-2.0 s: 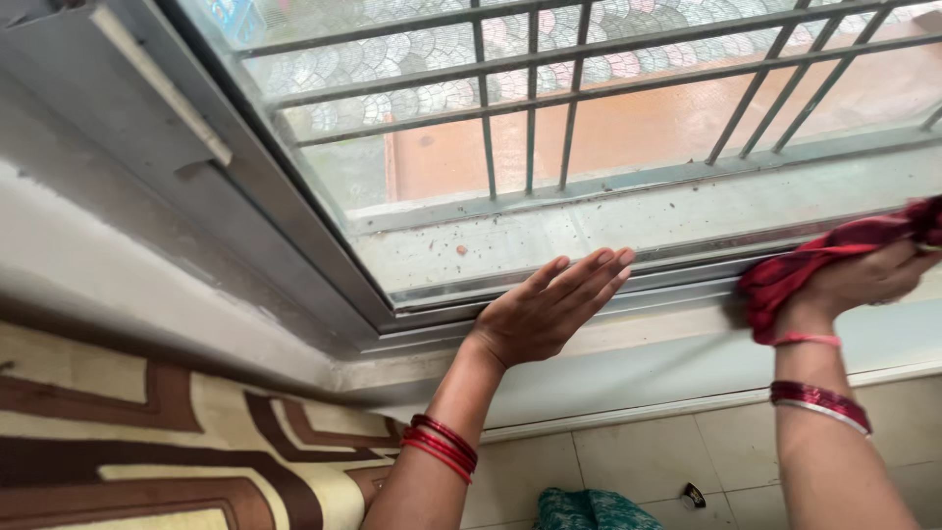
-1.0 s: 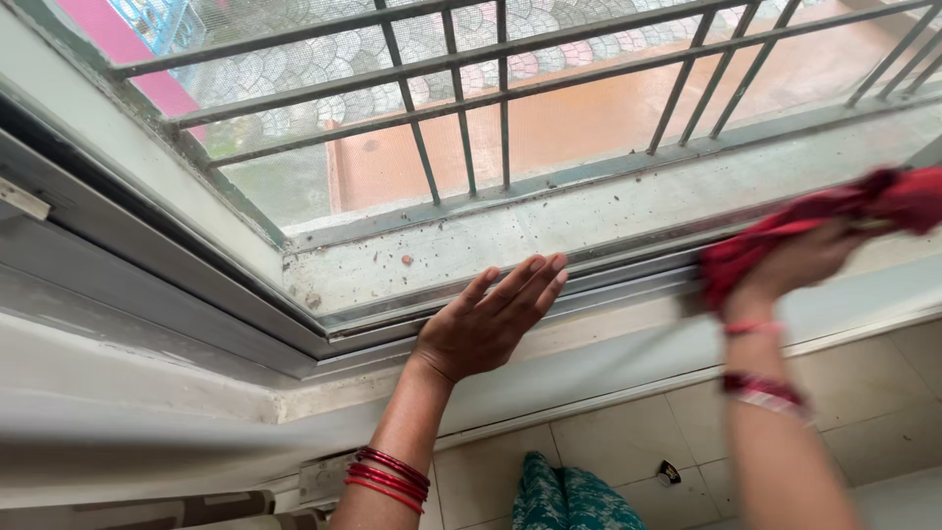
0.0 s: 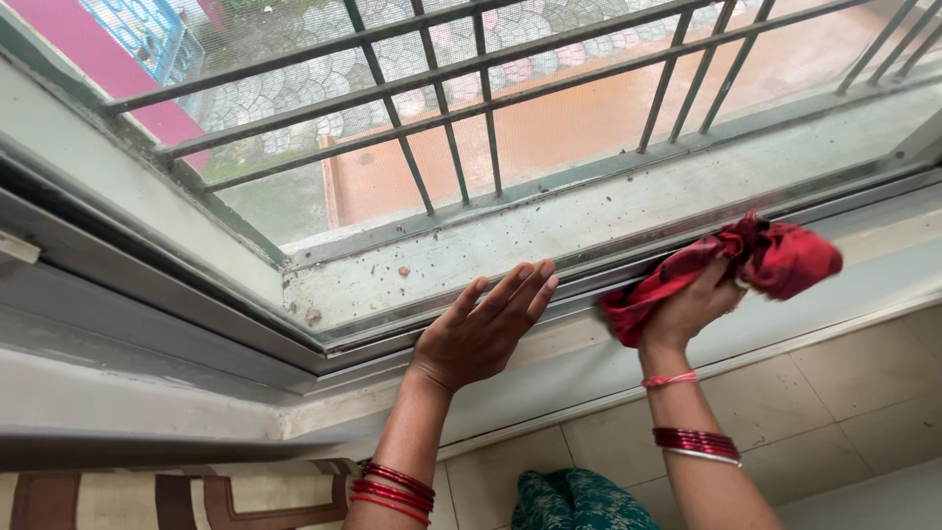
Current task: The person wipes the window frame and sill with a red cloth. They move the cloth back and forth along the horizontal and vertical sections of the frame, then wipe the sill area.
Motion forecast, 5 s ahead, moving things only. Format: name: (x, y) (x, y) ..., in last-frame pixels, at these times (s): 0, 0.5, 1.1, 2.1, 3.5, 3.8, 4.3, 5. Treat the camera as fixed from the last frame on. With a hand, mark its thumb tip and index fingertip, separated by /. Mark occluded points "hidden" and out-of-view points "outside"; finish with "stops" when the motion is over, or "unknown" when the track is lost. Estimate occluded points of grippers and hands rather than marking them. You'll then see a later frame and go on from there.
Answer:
red checked cloth: (721, 262) (862, 209) (860, 214) (919, 191) (768, 248) (901, 200) (686, 278) (756, 257)
right hand: (729, 254)/(728, 249) outside/(913, 179) (926, 193)/(924, 191) outside (811, 220)/(826, 207) outside (686, 272)/(707, 256) (763, 240)/(822, 249)

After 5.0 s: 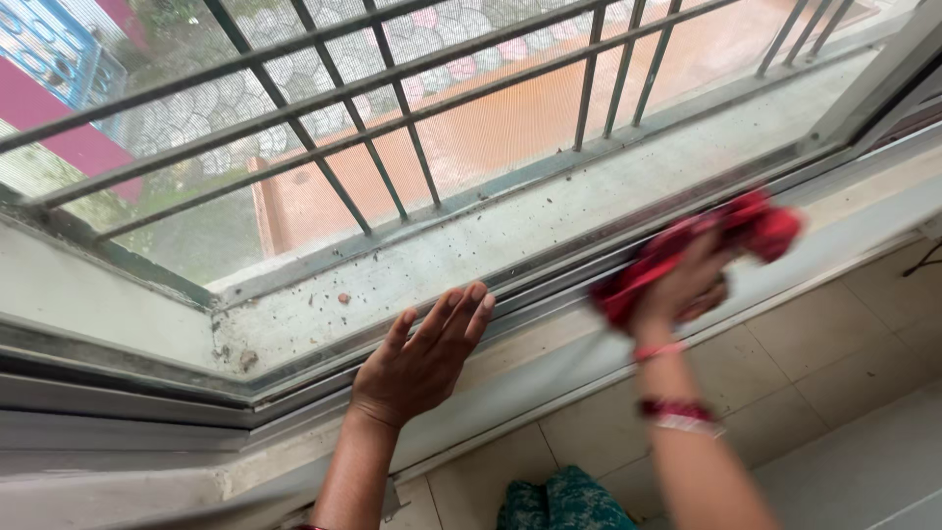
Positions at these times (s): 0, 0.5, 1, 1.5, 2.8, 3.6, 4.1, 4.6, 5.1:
red checked cloth: (695, 247) (796, 190) (567, 281) (811, 155) (550, 283) (560, 274) (772, 174) (588, 265) (763, 193)
right hand: (699, 231)/(755, 234) (849, 158)/(835, 153) (556, 281)/(591, 251) (828, 132)/(846, 119) (512, 298)/(537, 266) (534, 282)/(546, 244) (828, 133)/(813, 142) (561, 279)/(609, 245) (814, 156)/(802, 172)

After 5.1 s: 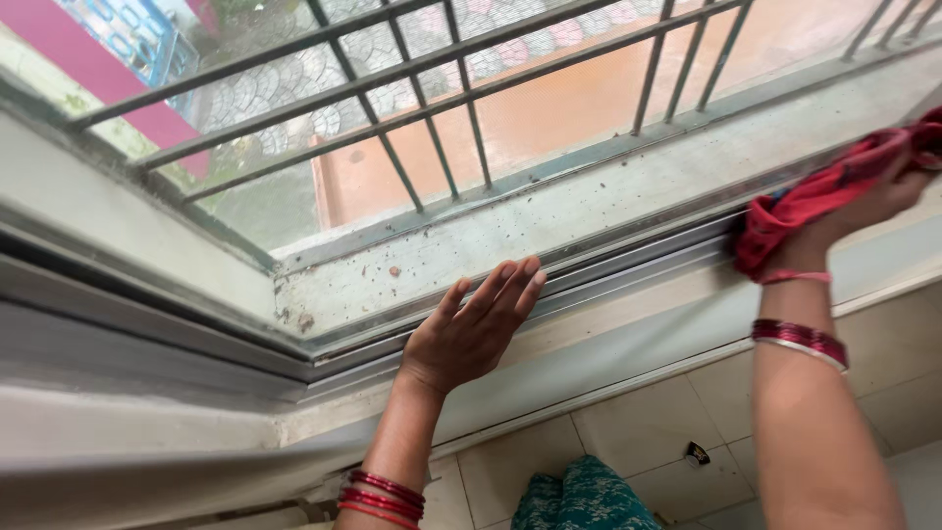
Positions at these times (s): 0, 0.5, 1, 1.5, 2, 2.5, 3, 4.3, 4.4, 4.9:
red checked cloth: (836, 184) (699, 231) (783, 166) (820, 154) (587, 171) (776, 54) (325, 217) (302, 439) (270, 405) (299, 262)
left hand: (512, 314)/(540, 270) (506, 312)/(534, 266) (509, 313)/(536, 269) (510, 311)/(537, 269) (510, 317)/(525, 285) (360, 351)/(309, 303) (194, 248)/(108, 181) (270, 428)/(177, 382) (169, 398)/(54, 380) (317, 233)/(270, 179)
right hand: (900, 144)/(883, 163) (697, 232)/(726, 215) (771, 167)/(815, 145) (864, 94)/(881, 87) (569, 187)/(652, 140) (613, 31)/outside (353, 217)/(245, 187) (333, 388)/(283, 317) (394, 321)/(350, 226) (430, 267)/(421, 232)

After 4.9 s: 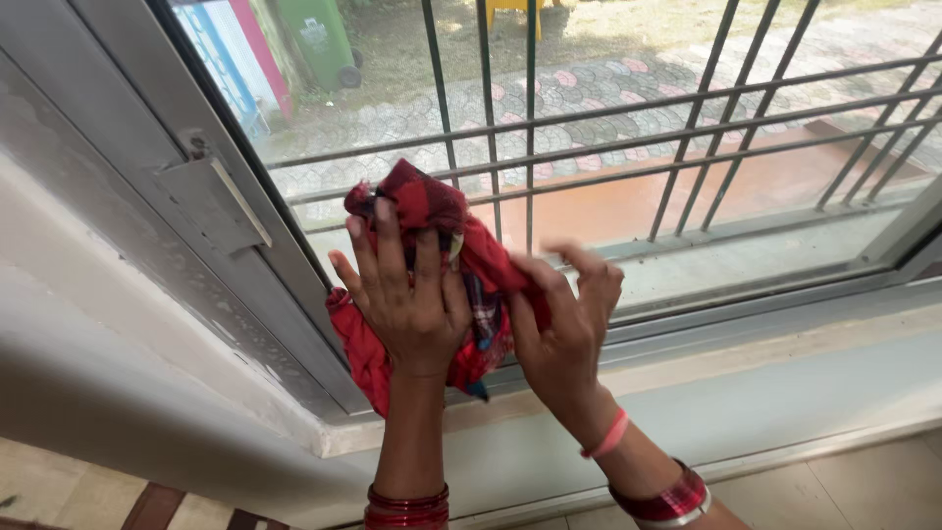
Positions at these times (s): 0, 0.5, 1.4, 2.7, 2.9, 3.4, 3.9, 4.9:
red checked cloth: (434, 272) (445, 330) (400, 364) (380, 246) (414, 370) (365, 176) (426, 331) (486, 324)
left hand: (446, 257)/(429, 216) (458, 334)/(407, 294) (450, 359)/(439, 325) (450, 229)/(461, 208) (463, 364)/(476, 345) (421, 166)/(437, 132) (489, 315)/(494, 308) (459, 335)/(484, 308)
right hand: (521, 291)/(525, 263) (491, 305)/(452, 293) (538, 261)/(588, 179) (563, 249)/(581, 174) (562, 254)/(582, 178) (563, 254)/(582, 180) (577, 253)/(578, 182) (489, 390)/(496, 334)

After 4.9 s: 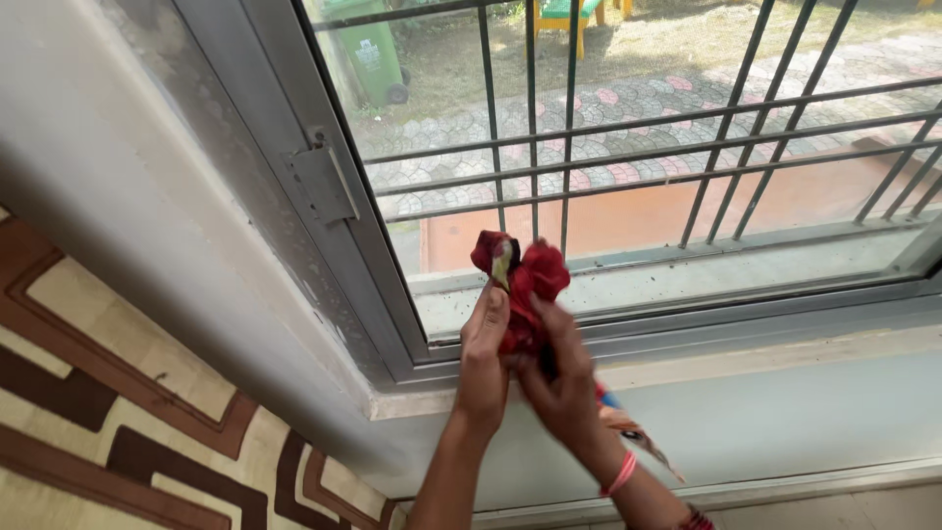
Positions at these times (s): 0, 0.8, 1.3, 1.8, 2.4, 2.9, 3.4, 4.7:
red checked cloth: (523, 294) (512, 286) (646, 154) (682, 179) (464, 255) (658, 136) (631, 93) (483, 121)
left hand: (500, 301)/(521, 284) (365, 191)/(357, 140) (376, 199)/(334, 148) (367, 197)/(353, 147) (370, 200)/(353, 150) (378, 201)/(353, 152) (358, 193)/(334, 134) (315, 157)/(257, 93)
right hand: (523, 349)/(531, 300) (492, 297)/(484, 288) (583, 174)/(598, 145) (632, 181)/(648, 146) (437, 252)/(430, 238) (634, 144)/(665, 92) (621, 88)/(626, 61) (441, 148)/(446, 137)

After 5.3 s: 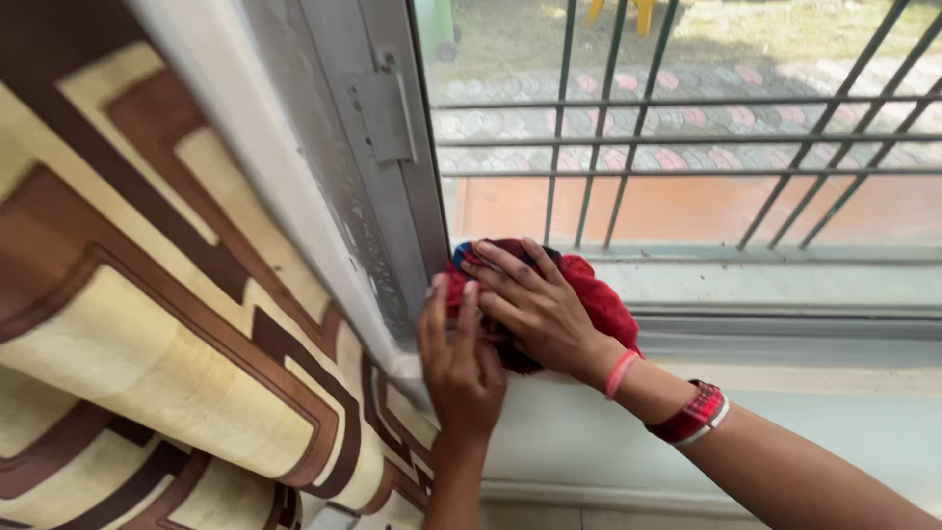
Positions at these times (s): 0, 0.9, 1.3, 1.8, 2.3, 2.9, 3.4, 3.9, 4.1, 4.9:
red checked cloth: (533, 302) (511, 325) (652, 325) (526, 334) (560, 318) (671, 318) (613, 321) (546, 333) (611, 335) (691, 336)
left hand: (471, 327)/(466, 283) (509, 335)/(500, 302) (627, 346)/(654, 306) (505, 335)/(504, 308) (551, 337)/(548, 304) (643, 330)/(635, 302) (577, 327)/(575, 309) (482, 325)/(438, 279) (477, 329)/(439, 277) (481, 339)/(438, 279)
right hand: (494, 316)/(479, 296) (517, 331)/(508, 315) (673, 340)/(672, 319) (551, 331)/(541, 321) (573, 342)/(582, 320) (678, 336)/(688, 316) (611, 331)/(624, 315) (517, 349)/(540, 319) (601, 333)/(618, 316) (681, 333)/(679, 315)

